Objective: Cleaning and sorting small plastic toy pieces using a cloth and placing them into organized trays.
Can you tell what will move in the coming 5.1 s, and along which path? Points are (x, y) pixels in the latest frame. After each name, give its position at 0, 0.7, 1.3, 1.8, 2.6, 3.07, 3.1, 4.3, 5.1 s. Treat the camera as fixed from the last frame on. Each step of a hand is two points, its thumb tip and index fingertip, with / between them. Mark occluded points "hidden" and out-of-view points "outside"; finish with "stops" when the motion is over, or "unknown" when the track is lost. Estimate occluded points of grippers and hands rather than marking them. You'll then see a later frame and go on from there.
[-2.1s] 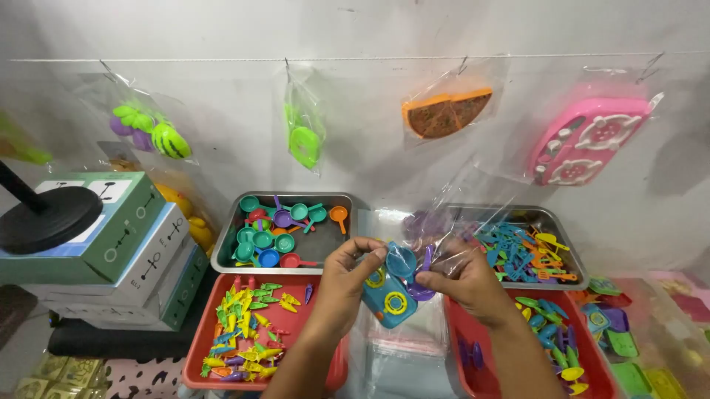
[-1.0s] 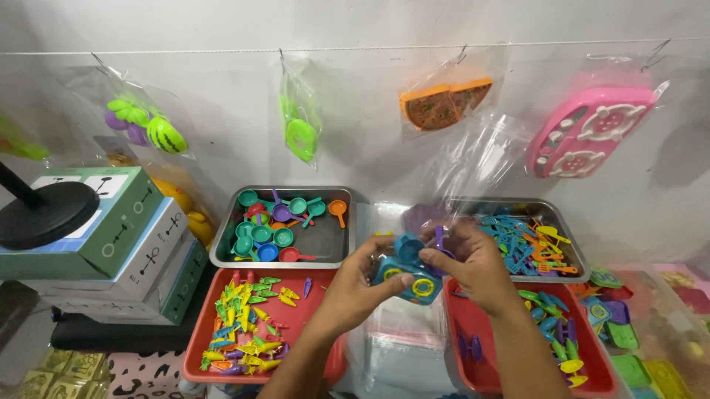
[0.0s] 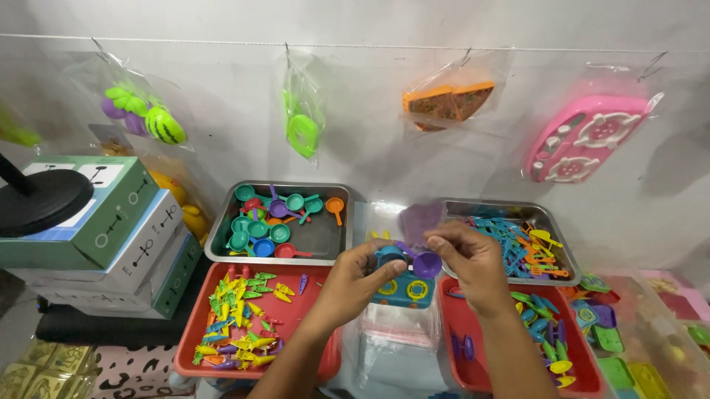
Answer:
clear plastic bag with blue toy stove and pans: (406, 270) (335, 229) (361, 245) (389, 266) (389, 273) (393, 273) (392, 273) (394, 270) (396, 277)
pair of small red toy vegetables: hidden (396, 267) (418, 228) (462, 153) (413, 145) (424, 167) (428, 162) (412, 186) (401, 195)
left hand: (401, 267)/(405, 251) (328, 217)/(329, 206) (358, 239)/(359, 224) (395, 269)/(400, 260) (400, 279)/(402, 270) (400, 279)/(407, 263) (400, 279)/(407, 264) (400, 282)/(405, 270) (404, 266)/(410, 256)
right hand: (432, 244)/(428, 240) (395, 283)/(393, 261) (417, 243)/(419, 237) (486, 154)/(475, 145) (431, 144)/(425, 134) (447, 162)/(435, 151) (453, 158)/(440, 146) (428, 180)/(420, 174) (413, 178)/(406, 185)

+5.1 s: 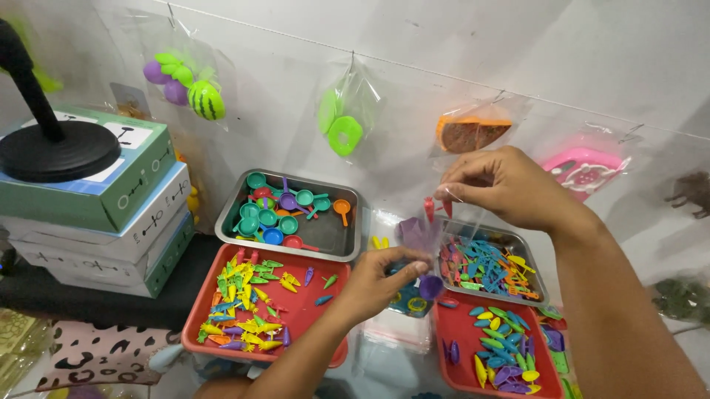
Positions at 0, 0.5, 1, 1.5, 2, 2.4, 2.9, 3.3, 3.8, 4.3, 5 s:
clear plastic bag with blue toy stove and pans: (418, 279) (410, 286) (415, 289) (424, 286) (422, 287) (421, 291) (422, 294) (416, 290) stops
pair of small red toy vegetables: (437, 206) (440, 225) (430, 239) (442, 229) (442, 237) (430, 260) (428, 263) (422, 266) (417, 260) (415, 258) (407, 261)
left hand: (424, 271)/(428, 263) (423, 261)/(429, 254) (428, 257)/(434, 252) (430, 286)/(429, 268) (430, 285)/(428, 274) (430, 284)/(428, 275) (432, 293)/(423, 280) (427, 287)/(417, 276) (427, 289)/(419, 268) (422, 284)/(415, 261) (424, 288)/(417, 255)
right hand: (452, 193)/(443, 198) (449, 215)/(448, 219) (473, 193)/(465, 162) (447, 246)/(448, 240) (455, 248)/(450, 221) (443, 260)/(451, 256) (440, 251)/(438, 245) (434, 263)/(435, 251) (431, 261)/(429, 250) stops

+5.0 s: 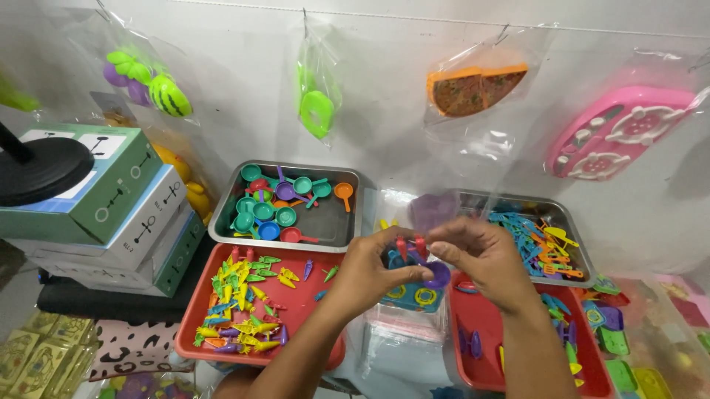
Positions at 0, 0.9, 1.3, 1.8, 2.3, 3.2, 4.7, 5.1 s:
clear plastic bag with blue toy stove and pans: (418, 277) (420, 266) (421, 269) (364, 220) (355, 217) (366, 224) (406, 255) (409, 252)
pair of small red toy vegetables: (410, 247) (413, 252) (413, 263) (350, 212) (339, 209) (356, 216) (401, 257) (403, 258)
pair of small yellow toy vegetables: (389, 224) (389, 224) (389, 224) hidden hidden hidden (511, 136) (467, 172)
left hand: (429, 278)/(421, 240) (427, 287)/(421, 264) (426, 294)/(422, 268) (373, 218)/(365, 212) (356, 213)/(351, 206) (372, 224)/(367, 218) (413, 272)/(407, 262) (417, 273)/(410, 261)
right hand: (435, 250)/(432, 236) (439, 244)/(434, 237) (436, 245)/(432, 241) (475, 213)/(458, 197) (405, 221)/(399, 214) (399, 220)/(399, 220) (536, 130)/(540, 108) (480, 164)/(484, 155)

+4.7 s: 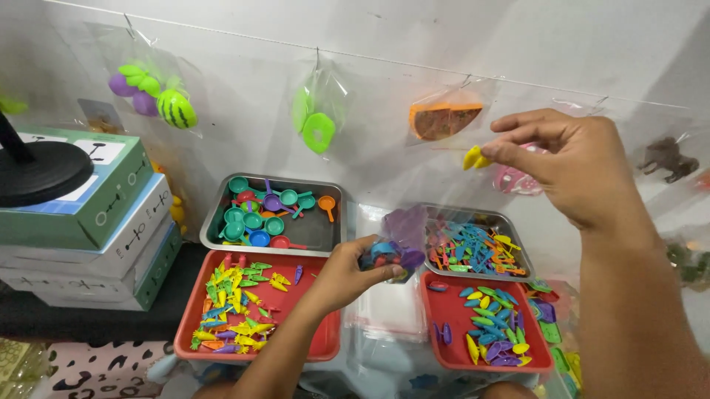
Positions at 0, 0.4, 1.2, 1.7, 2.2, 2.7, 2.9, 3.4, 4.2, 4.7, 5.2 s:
clear plastic bag with blue toy stove and pans: (395, 255) (396, 253) (399, 271) (398, 272) (398, 268) (409, 266) (406, 269) (403, 267) (393, 278) stops
pair of small red toy vegetables: (387, 260) (389, 261) hidden hidden hidden hidden hidden (387, 279) (379, 288) (384, 292) (388, 288)
pair of small yellow toy vegetables: (477, 157) (444, 185) (415, 229) (411, 237) (410, 239) (431, 235) (431, 237) (416, 238) (382, 247) (383, 247) (390, 244)
left hand: (398, 272)/(392, 265) (402, 273)/(395, 263) (412, 256)/(415, 248) (412, 256)/(409, 245) (408, 250)/(407, 244) (416, 274)/(413, 235) (411, 266)/(409, 247) (409, 258)/(405, 239) (398, 255)/(399, 246) (394, 246)/(391, 248) (397, 249)/(392, 235)
right hand: (494, 154)/(496, 138) (453, 179)/(456, 173) (425, 226)/(426, 219) (408, 262)/(409, 251) (403, 274)/(401, 264) (420, 259)/(423, 254) (419, 262)/(422, 250) (409, 272)/(416, 245) (400, 279)/(403, 262) (399, 268)/(402, 262) (401, 263)/(405, 258)

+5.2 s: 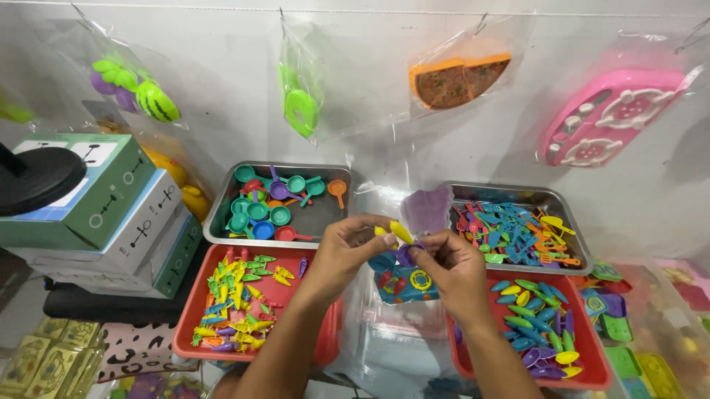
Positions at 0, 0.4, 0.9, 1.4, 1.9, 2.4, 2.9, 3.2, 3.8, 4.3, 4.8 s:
clear plastic bag with blue toy stove and pans: (404, 272) (395, 267) (398, 268) (393, 270) (391, 269) (391, 269) (388, 260) (394, 260) (405, 263) (406, 252) (405, 254)
pair of small red toy vegetables: (392, 282) (379, 281) (384, 280) (379, 284) (375, 280) (375, 278) hidden hidden hidden hidden hidden
pair of small yellow toy vegetables: (394, 232) (395, 229) (398, 239) (397, 243) (395, 236) (401, 243) (395, 233) (400, 243) (411, 241) (415, 242) (411, 252)
left hand: (397, 239)/(394, 221) (391, 232)/(386, 222) (393, 241)/(396, 218) (395, 235)/(396, 225) (398, 242)/(394, 226) (400, 253)/(394, 228) (395, 243)/(389, 227) (402, 255)/(398, 236) (408, 273)/(409, 232) (406, 273)/(403, 236) (404, 244)/(407, 236)
right hand: (409, 252)/(414, 247) (404, 256)/(412, 248) (407, 256)/(414, 248) (399, 258)/(405, 248) (401, 260)/(407, 247) (401, 261)/(409, 243) (407, 260)/(412, 245) (415, 254)/(415, 239) (428, 243)/(428, 237) (449, 234)/(445, 229) (435, 242)/(435, 234)

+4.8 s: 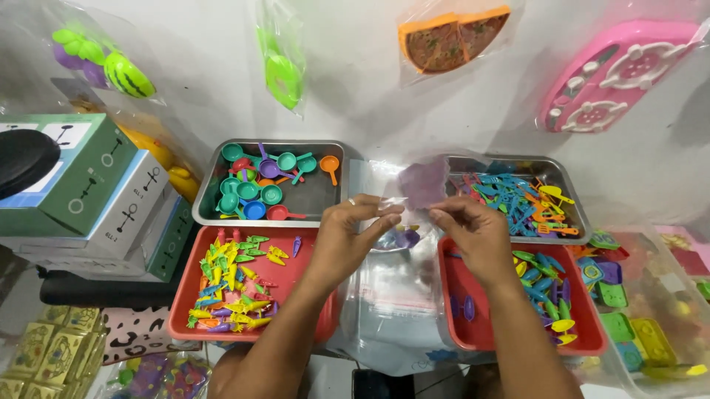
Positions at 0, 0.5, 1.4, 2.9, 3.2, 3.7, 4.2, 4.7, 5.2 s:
clear plastic bag with blue toy stove and pans: (399, 229) (401, 238) (400, 238) (424, 222) (430, 224) (439, 232) (418, 232) stops
pair of small red toy vegetables: hidden hidden hidden (401, 239) (408, 245) (422, 259) (420, 252) (420, 254) (424, 258)
pair of small yellow toy vegetables: (406, 227) (413, 235) (413, 233) (439, 194) (445, 196) (452, 199) hidden hidden hidden
left hand: (398, 220)/(401, 211) (385, 214)/(390, 208) (389, 230)/(383, 197) (424, 236)/(409, 214) (430, 240)/(413, 222) (437, 255)/(428, 203) (414, 209)/(432, 217) (420, 216)/(428, 197) (424, 218)/(440, 201)
right hand: (431, 216)/(430, 208) (438, 217)/(432, 211) (438, 230)/(445, 200) (428, 239)/(436, 215) (437, 238)/(442, 208) (449, 234)/(455, 210) (391, 264)/(424, 183) (396, 282)/(416, 192) (400, 272)/(427, 192)

